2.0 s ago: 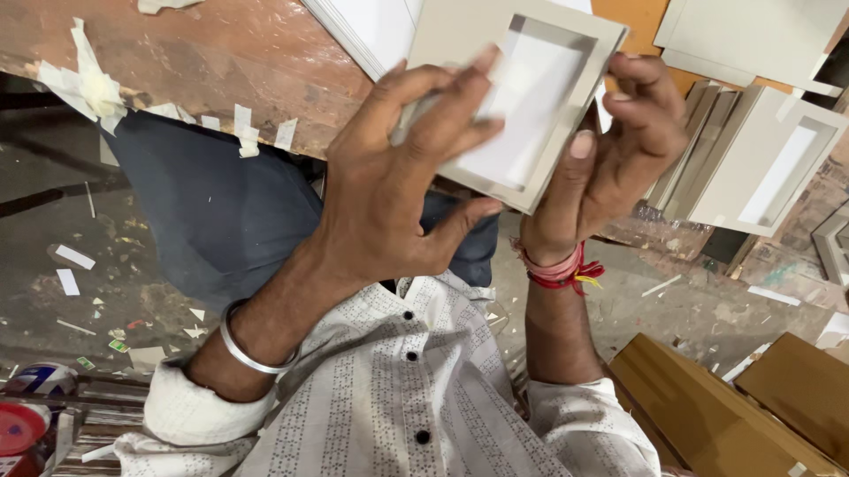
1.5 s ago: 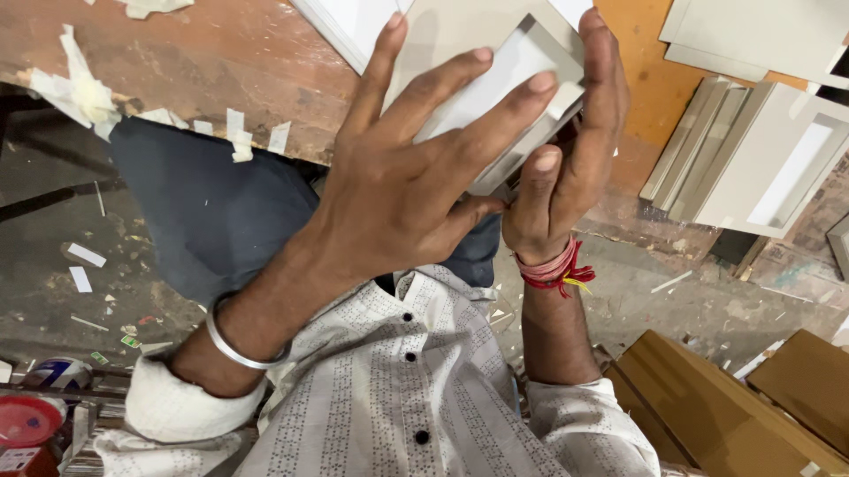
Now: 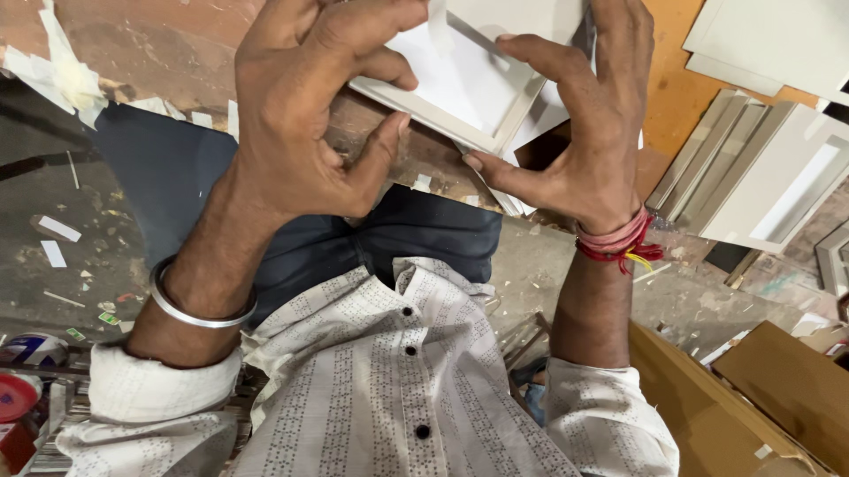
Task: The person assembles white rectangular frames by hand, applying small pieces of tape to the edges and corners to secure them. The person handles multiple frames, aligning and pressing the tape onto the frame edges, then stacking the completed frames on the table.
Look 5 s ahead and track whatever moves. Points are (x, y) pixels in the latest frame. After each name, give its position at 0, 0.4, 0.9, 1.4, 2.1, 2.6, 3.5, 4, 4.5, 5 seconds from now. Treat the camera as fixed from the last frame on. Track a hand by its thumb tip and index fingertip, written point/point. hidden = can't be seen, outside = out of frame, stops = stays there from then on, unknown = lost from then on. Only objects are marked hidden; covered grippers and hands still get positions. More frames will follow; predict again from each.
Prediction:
grey-white cardboard frame with window: (484, 40) (488, 39) (485, 44) (484, 40) (498, 42) (495, 35) (488, 30) (480, 42) (470, 45) (467, 43)
small strip of masking tape: hidden hidden hidden hidden hidden hidden (357, 75) (459, 151) (480, 146) (464, 144)
left hand: (399, 103)/(408, 14) (409, 98)/(393, 13) (406, 95)/(403, 25) (405, 90)/(343, 15) (387, 74)/(336, 19) (391, 71)/(337, 27) (372, 124)/(338, 61) (451, 166)/(449, 149) (461, 153)/(449, 168) (448, 151)/(438, 137)
right hand: (474, 151)/(513, 48) (474, 145)/(518, 46) (479, 137)/(515, 50) (483, 139)/(513, 81) (493, 158)/(522, 122) (486, 168)/(509, 117) (491, 153)/(507, 114) (494, 167)/(502, 127) stops

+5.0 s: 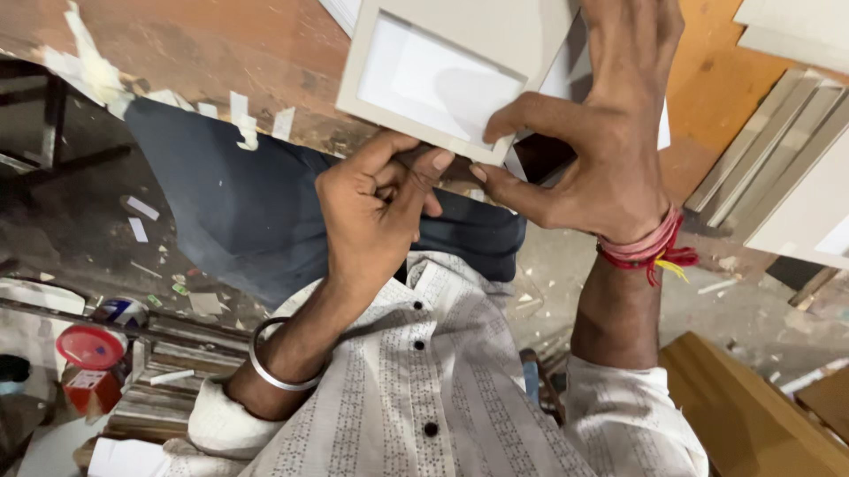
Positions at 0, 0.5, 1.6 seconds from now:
grey-white cardboard frame with window: (462, 42) (424, 174) (433, 41)
left hand: (443, 157)/(436, 142) (399, 213)/(392, 189) (362, 29)/outside
right hand: (494, 172)/(503, 129) (507, 309)/(503, 256) (463, 193)/(566, 143)

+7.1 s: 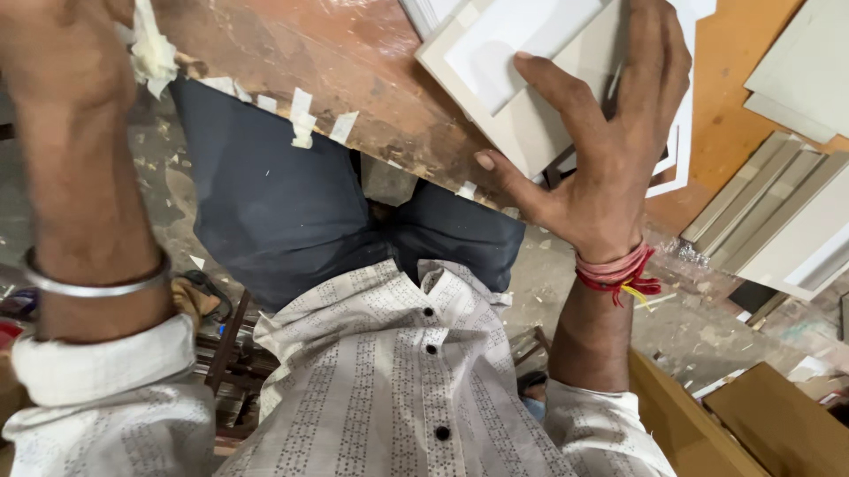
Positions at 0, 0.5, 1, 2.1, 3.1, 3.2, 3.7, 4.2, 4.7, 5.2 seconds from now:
grey-white cardboard frame with window: (537, 73) (532, 77) (531, 79) (537, 78) (543, 114) (526, 132) (506, 164) (456, 215) (579, 131) (590, 90)
small strip of masking tape: hidden (488, 153) (509, 139) (503, 146) (460, 195) (480, 205) hidden hidden hidden hidden
right hand: (492, 151)/(530, 68) (498, 154)/(529, 69) (499, 160)/(524, 77) (513, 173)/(522, 79) (514, 191)/(554, 116) (518, 234)/(547, 141) (546, 322)/(516, 199) (522, 343)/(490, 257) (696, 171)/(757, 129) (554, 137)/(683, 73)

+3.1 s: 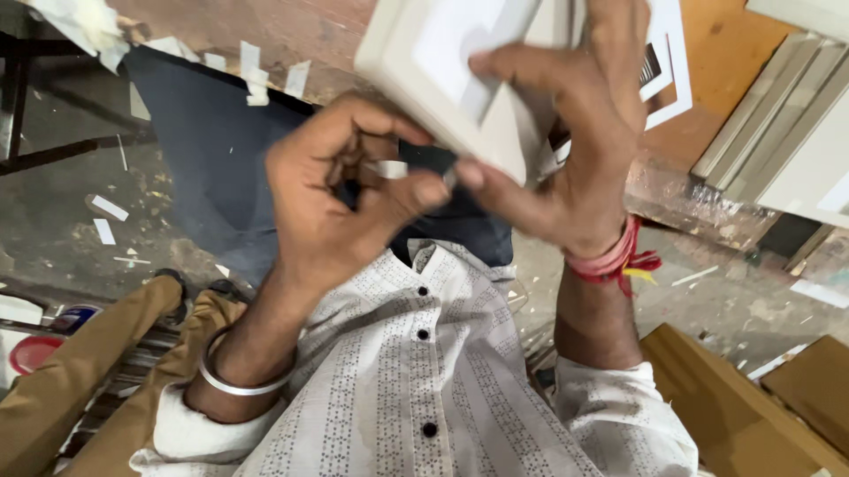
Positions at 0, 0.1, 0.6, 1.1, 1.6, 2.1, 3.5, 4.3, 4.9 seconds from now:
grey-white cardboard frame with window: (478, 66) (448, 86) (425, 123) (370, 183) (501, 76) (527, 32) (515, 61) (511, 65) (510, 71)
small strip of masking tape: (395, 166) (413, 173) hidden hidden hidden hidden hidden hidden hidden
left hand: (438, 176)/(419, 143) (447, 214)/(424, 152) (423, 216)/(403, 163) (389, 219)/(274, 42) (447, 178)/(420, 151) (407, 62)/(370, 7) (446, 122)/(402, 50) (447, 107)/(414, 30) (430, 110)/(421, 50)
right hand: (462, 156)/(489, 66) (459, 200)/(473, 93) (478, 290)/(438, 160) (460, 316)/(416, 226) (648, 104)/(701, 40) (503, 93)/outside (481, 129)/(496, 62) (478, 137)/(493, 81) (481, 142)/(494, 50)

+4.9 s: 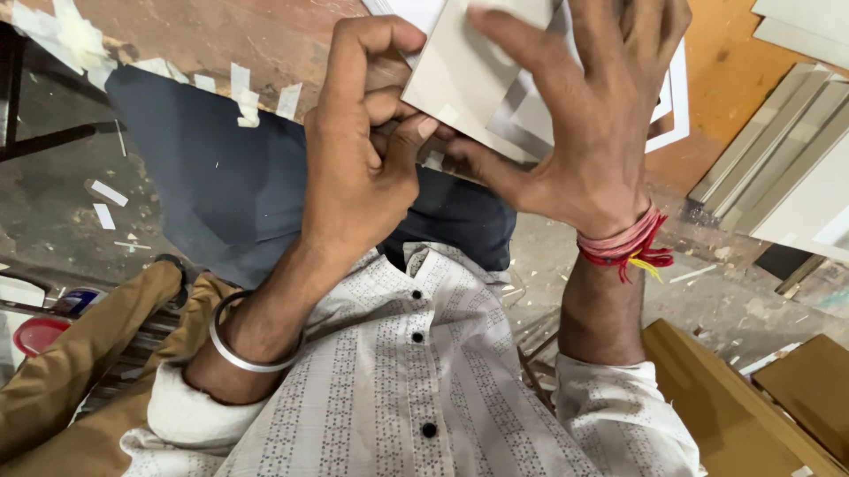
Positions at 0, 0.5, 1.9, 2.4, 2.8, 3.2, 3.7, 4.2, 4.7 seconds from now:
grey-white cardboard frame with window: (501, 66) (473, 140) (431, 47) (755, 70) outside (816, 165) (823, 168) outside outside
white die-cut cardboard sheet with window: hidden hidden hidden (536, 35) (536, 35) (536, 35) (536, 35) (536, 35) (533, 16)
left hand: (420, 107)/(407, 46) (411, 113)/(383, 16) unknown
right hand: (474, 140)/(484, 44) (480, 185)/(482, 71) (477, 118)/(492, 87) (678, 175)/(691, 165) (773, 196)/(773, 213) (767, 188)/(754, 212) (752, 190)/(757, 204) (705, 195)/(741, 200) (518, 186)/(531, 177)

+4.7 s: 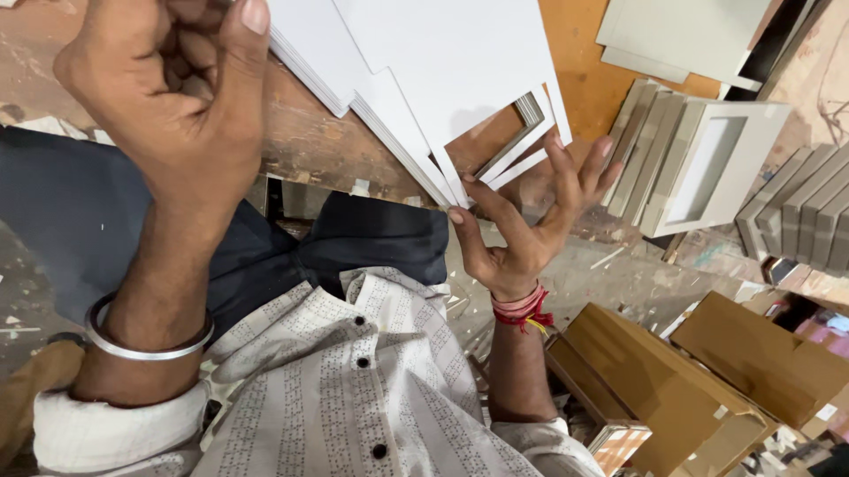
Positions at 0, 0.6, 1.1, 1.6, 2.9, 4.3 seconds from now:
white die-cut cardboard sheet with window: (444, 60) (374, 116) (413, 225) (418, 232) (439, 104) (492, 99)
left hand: (254, 17)/(240, 24) (327, 153)/(282, 65) (389, 243)/(398, 134) (390, 224)/(362, 145) (396, 194)/(359, 198) outside
right hand: (455, 205)/(466, 195) (462, 329)/(495, 243) (482, 227)/(516, 156) (464, 204)/(519, 156) (399, 136)/(378, 103) (417, 163)/(423, 132)

